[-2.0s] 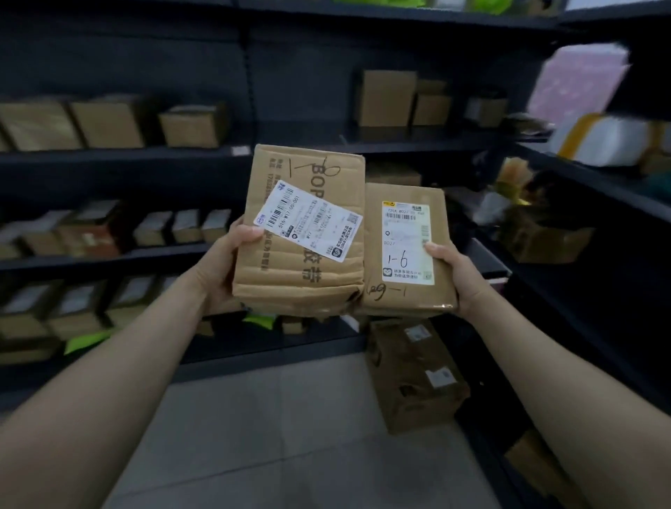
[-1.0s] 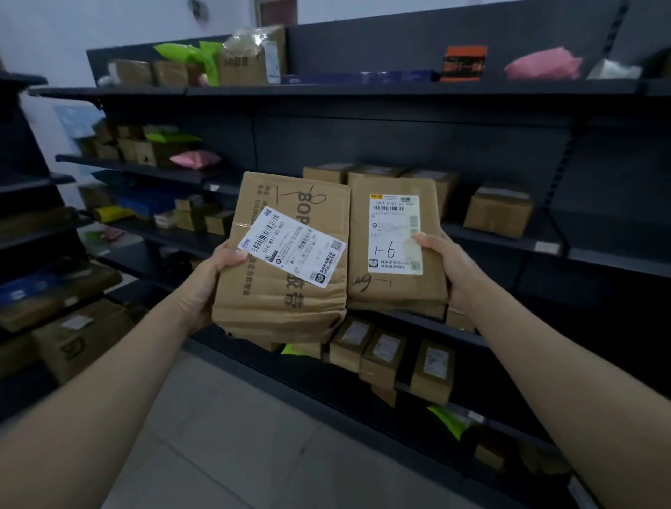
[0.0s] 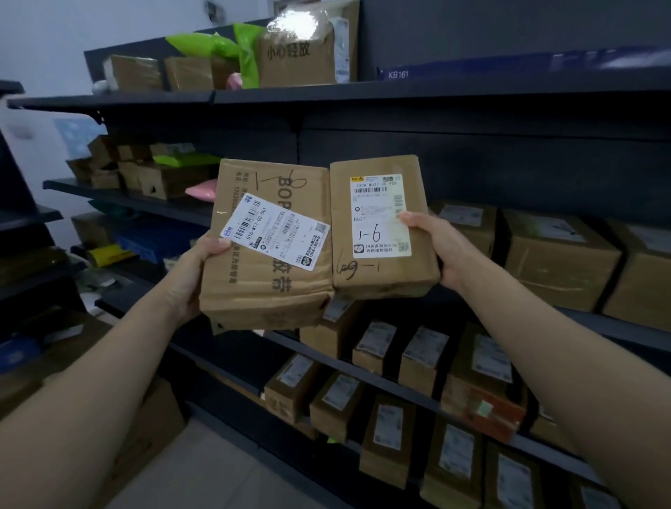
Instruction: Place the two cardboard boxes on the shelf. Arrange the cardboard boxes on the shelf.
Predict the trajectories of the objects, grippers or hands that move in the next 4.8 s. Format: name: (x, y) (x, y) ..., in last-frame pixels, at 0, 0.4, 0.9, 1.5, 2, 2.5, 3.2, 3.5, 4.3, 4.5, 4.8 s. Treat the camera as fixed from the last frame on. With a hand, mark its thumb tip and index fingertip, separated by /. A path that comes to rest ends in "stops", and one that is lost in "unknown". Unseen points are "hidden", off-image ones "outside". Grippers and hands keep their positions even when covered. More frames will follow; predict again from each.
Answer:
large BOPP-printed cardboard box: (268, 244) (290, 219) (304, 222) (313, 225) (311, 219) (315, 208) (316, 202) stops
taped cardboard box marked 1-6: (382, 227) (360, 209) (368, 215) (361, 229) (345, 224) (357, 212) (373, 206) stops
cardboard box with shiny tape: (556, 257) (556, 257) (556, 257) (556, 257) (556, 257) (556, 257) (556, 257) (556, 257) (535, 247) (543, 242) (544, 238)
left hand: (232, 242)/(240, 239) (242, 204)/(254, 205) (267, 186)/(277, 200) (271, 182)/(271, 192) (284, 216)/(296, 183) (297, 203)/(309, 175) (302, 199)/(311, 171) (321, 198)/(329, 172) (453, 239)/(472, 216) (450, 233)/(469, 211) (450, 224)/(468, 205)
right hand: (398, 217)/(400, 210) (366, 195)/(368, 201) (364, 188)/(376, 205) (364, 194)/(387, 194) (319, 221)/(348, 202) (340, 217)/(360, 192) (363, 215)/(373, 187) (371, 202)/(376, 178) (527, 255)/(534, 217) (525, 249)/(531, 214) (527, 243)/(532, 210)

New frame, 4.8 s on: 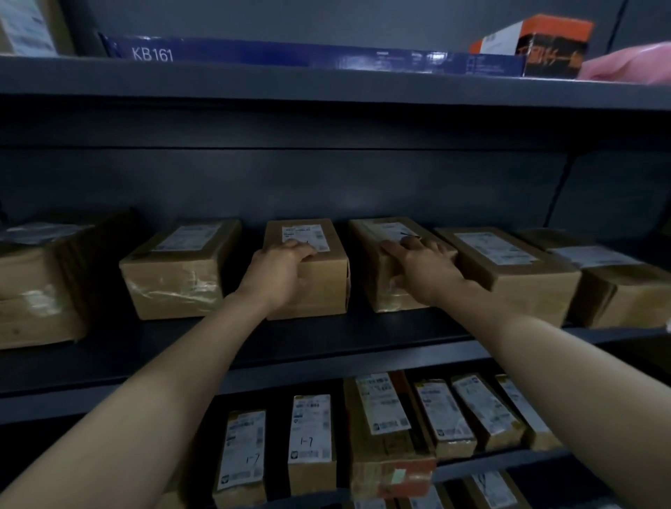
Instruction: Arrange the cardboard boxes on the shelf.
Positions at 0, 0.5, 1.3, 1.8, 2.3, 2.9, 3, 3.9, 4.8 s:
plain cardboard box with white label: (306, 267) (304, 259) (268, 263) stops
medium cardboard box with white label: (508, 273) (508, 273) (502, 281) (503, 265) (496, 255) (501, 251) (502, 250) (506, 272) (506, 272)
low brown box with crosswise label: (606, 279) (606, 279) (606, 280) (573, 257) (562, 255) (559, 253) (564, 253) (572, 261) (572, 261)
small box with yellow-edged label: (488, 411) (488, 411) (488, 411) (488, 411) (488, 411) (488, 411) (488, 411) (488, 411) (483, 376)
small slim box marked 1-7: (529, 411) (529, 411) (529, 411) (529, 411) (529, 411) (529, 411) (529, 411) (529, 411) (519, 369)
left hand: (304, 277)/(316, 245) (301, 262)/(315, 238) (537, 306)/(534, 253) (533, 282)/(534, 235) (520, 266)/(521, 228) (510, 258)/(514, 225) (511, 258)/(513, 226) (572, 406)/(561, 386) (494, 392)/(492, 371)
right hand: (391, 277)/(382, 237) (385, 264)/(375, 230) (623, 295)/(591, 251) (601, 272)/(571, 243) (590, 273)/(565, 241) (595, 276)/(581, 238) (599, 275)/(585, 238) (602, 410)/(580, 389) (535, 389)/(513, 361)

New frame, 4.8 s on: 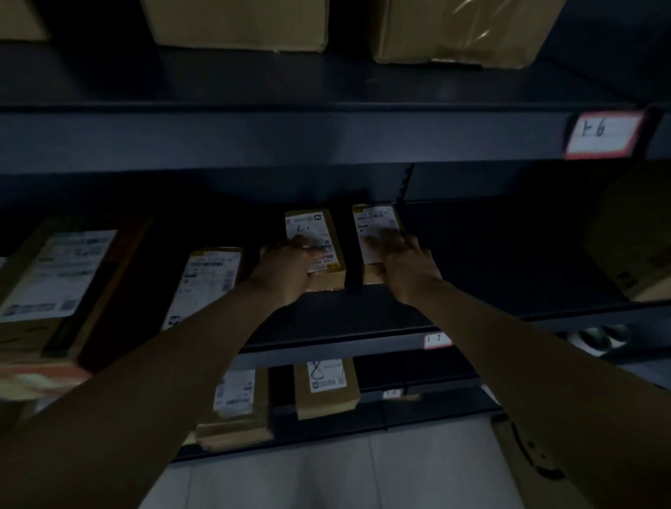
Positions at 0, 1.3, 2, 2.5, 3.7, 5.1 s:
narrow tall box marked 1-7: outside outside outside outside outside (52, 228)
cardboard box with orange end: (61, 299) (45, 309) (117, 247) (130, 233) (153, 228) (153, 228)
small slim labelled box: (204, 289) (206, 298) (243, 252) (246, 233) (267, 235) (267, 235)
small box with yellow-edged label: (315, 248) (328, 228) stops
small slim box marked 1-7: (379, 241) (393, 230) stops
left hand: (313, 269)/(326, 241) (68, 378)/(89, 297) (115, 281)/(119, 230) (129, 261)/(129, 213) outside outside
right hand: (384, 269)/(366, 229) (179, 347)/(182, 291) (232, 284)/(218, 244) (235, 265)/(220, 225) outside outside

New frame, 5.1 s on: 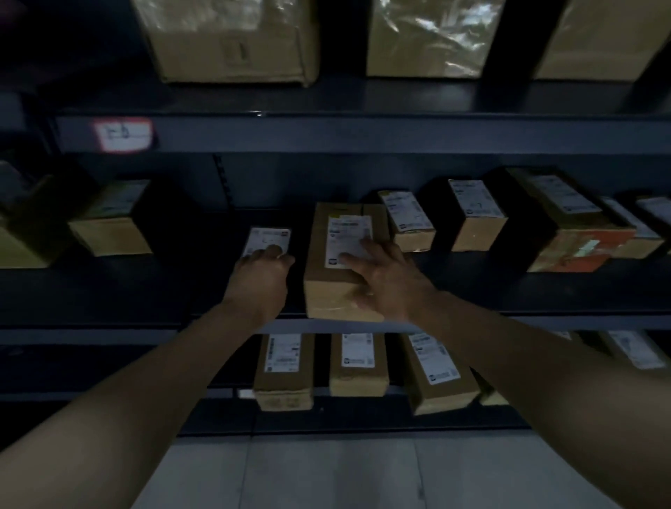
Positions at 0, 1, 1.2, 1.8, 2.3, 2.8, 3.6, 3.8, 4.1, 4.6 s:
small flat labelled box: (264, 257) (253, 222) (253, 219) (250, 226) (250, 226) (250, 226) hidden hidden hidden hidden
wide cardboard box with shipping label: (348, 260) (323, 214) (323, 214) (323, 229) stops
long box with Chinese characters: (284, 370) (284, 370) (284, 370) (284, 370) (289, 352) (286, 332) (280, 333) stops
short taped cardboard box: (359, 363) (359, 363) (359, 363) (359, 363) (355, 358) (345, 323) stops
taped brown box with white label: (438, 370) (438, 370) (438, 370) (438, 370) (438, 370) (438, 370) (435, 378) (433, 365) (424, 337) (417, 319)
cardboard box with yellowish tape: (511, 366) (511, 366) (511, 366) (511, 366) (511, 366) (511, 366) (499, 372) (500, 363) (488, 333) (477, 313)
left hand: (278, 274)/(292, 254) (259, 232)/(269, 222) (257, 234)/(269, 222) (310, 374)/(320, 364) (292, 380)/(303, 348) (292, 353)/(303, 321) (452, 407)/(449, 371) (444, 393)/(446, 364) (434, 364)/(437, 331) (425, 342)/(429, 314)
right hand: (352, 296)/(339, 250) (330, 239)/(320, 206) (339, 260)/(335, 230) (365, 394)/(362, 369) (361, 382)/(350, 348) (351, 337)/(341, 310) (494, 386)/(487, 351) (498, 394)/(492, 354) (479, 355)/(475, 321) (473, 331)/(467, 302)

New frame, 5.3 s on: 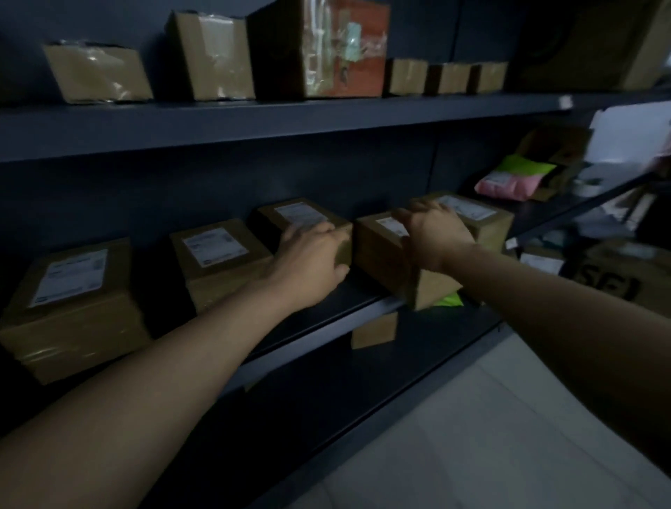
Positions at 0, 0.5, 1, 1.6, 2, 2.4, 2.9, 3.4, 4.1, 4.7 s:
cardboard box with yellowish tape: (301, 226) (301, 226) (301, 226) (301, 226) (301, 226) (301, 226) (317, 235) stops
brown box with long shipping label: (404, 257) (420, 254) (392, 236) (381, 228) (377, 224) (367, 222) (373, 221) stops
cardboard box marked 8: (472, 218) (464, 226) (436, 217) (424, 208) (421, 206) (439, 199) stops
left hand: (350, 258)/(350, 230) (459, 268)/(448, 232) (423, 237)/(421, 209) (414, 226)/(409, 202) (405, 225)/(403, 199) (392, 224)/(391, 196) (336, 244)/(329, 214) (321, 242)/(327, 216) (237, 274)/(236, 247) (229, 282)/(229, 240)
right hand: (404, 234)/(394, 209) (502, 242)/(475, 208) (458, 231)/(439, 199) (446, 219)/(428, 191) (444, 216)/(428, 188) (434, 211)/(420, 187) (391, 225)/(379, 196) (389, 232)/(372, 208) (331, 265)/(312, 227) (327, 268)/(310, 227)

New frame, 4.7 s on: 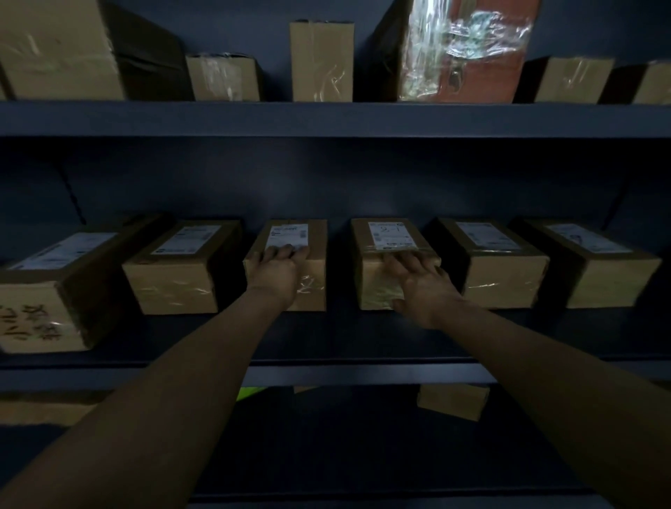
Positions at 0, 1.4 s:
long box with Chinese characters: (68, 283) (38, 279)
taped brown box with white label: (287, 264) (251, 260)
cardboard box with yellowish tape: (391, 262) (334, 262)
left hand: (289, 282)/(303, 242) (49, 303)/(74, 268)
right hand: (391, 302)/(386, 249) (166, 305)/(167, 262)

